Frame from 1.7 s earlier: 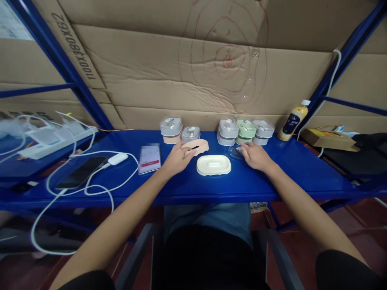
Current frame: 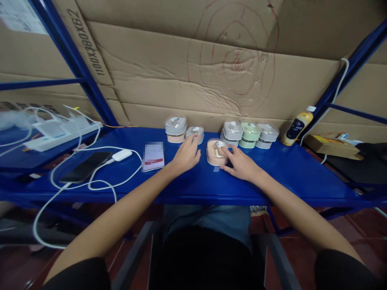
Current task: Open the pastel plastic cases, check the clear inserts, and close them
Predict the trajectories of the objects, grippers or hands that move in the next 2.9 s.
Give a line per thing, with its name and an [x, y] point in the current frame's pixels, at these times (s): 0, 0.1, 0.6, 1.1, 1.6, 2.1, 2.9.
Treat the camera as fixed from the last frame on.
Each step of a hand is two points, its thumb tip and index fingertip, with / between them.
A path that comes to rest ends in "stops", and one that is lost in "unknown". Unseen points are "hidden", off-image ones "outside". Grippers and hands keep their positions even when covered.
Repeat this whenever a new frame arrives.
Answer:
pink slotted case tray: [216, 152] [215, 150] [211, 137] stops
cream case base: [216, 163] [214, 160] [209, 144] [213, 144] stops
clear lid of pink case: [217, 147] [216, 146] [212, 133] stops
grey plastic case: [195, 135] [196, 136] [192, 151] [212, 163] [219, 163] [211, 156] [213, 162]
clear lid of grey case: [195, 131] [196, 131] [192, 145] [212, 158] [245, 147] [246, 147] [242, 149]
left hand: [198, 150]/[202, 135] [197, 147]/[202, 133] [203, 158]/[194, 147] [209, 174]/[211, 148] [213, 173]/[216, 164] [202, 162]/[205, 157] [205, 168]/[208, 160]
right hand: [222, 166]/[220, 148] [219, 161]/[219, 147] [215, 144]/[214, 132] [209, 176]/[205, 145] [237, 151]/[238, 140] [239, 149]/[238, 141] [234, 154]/[234, 142]

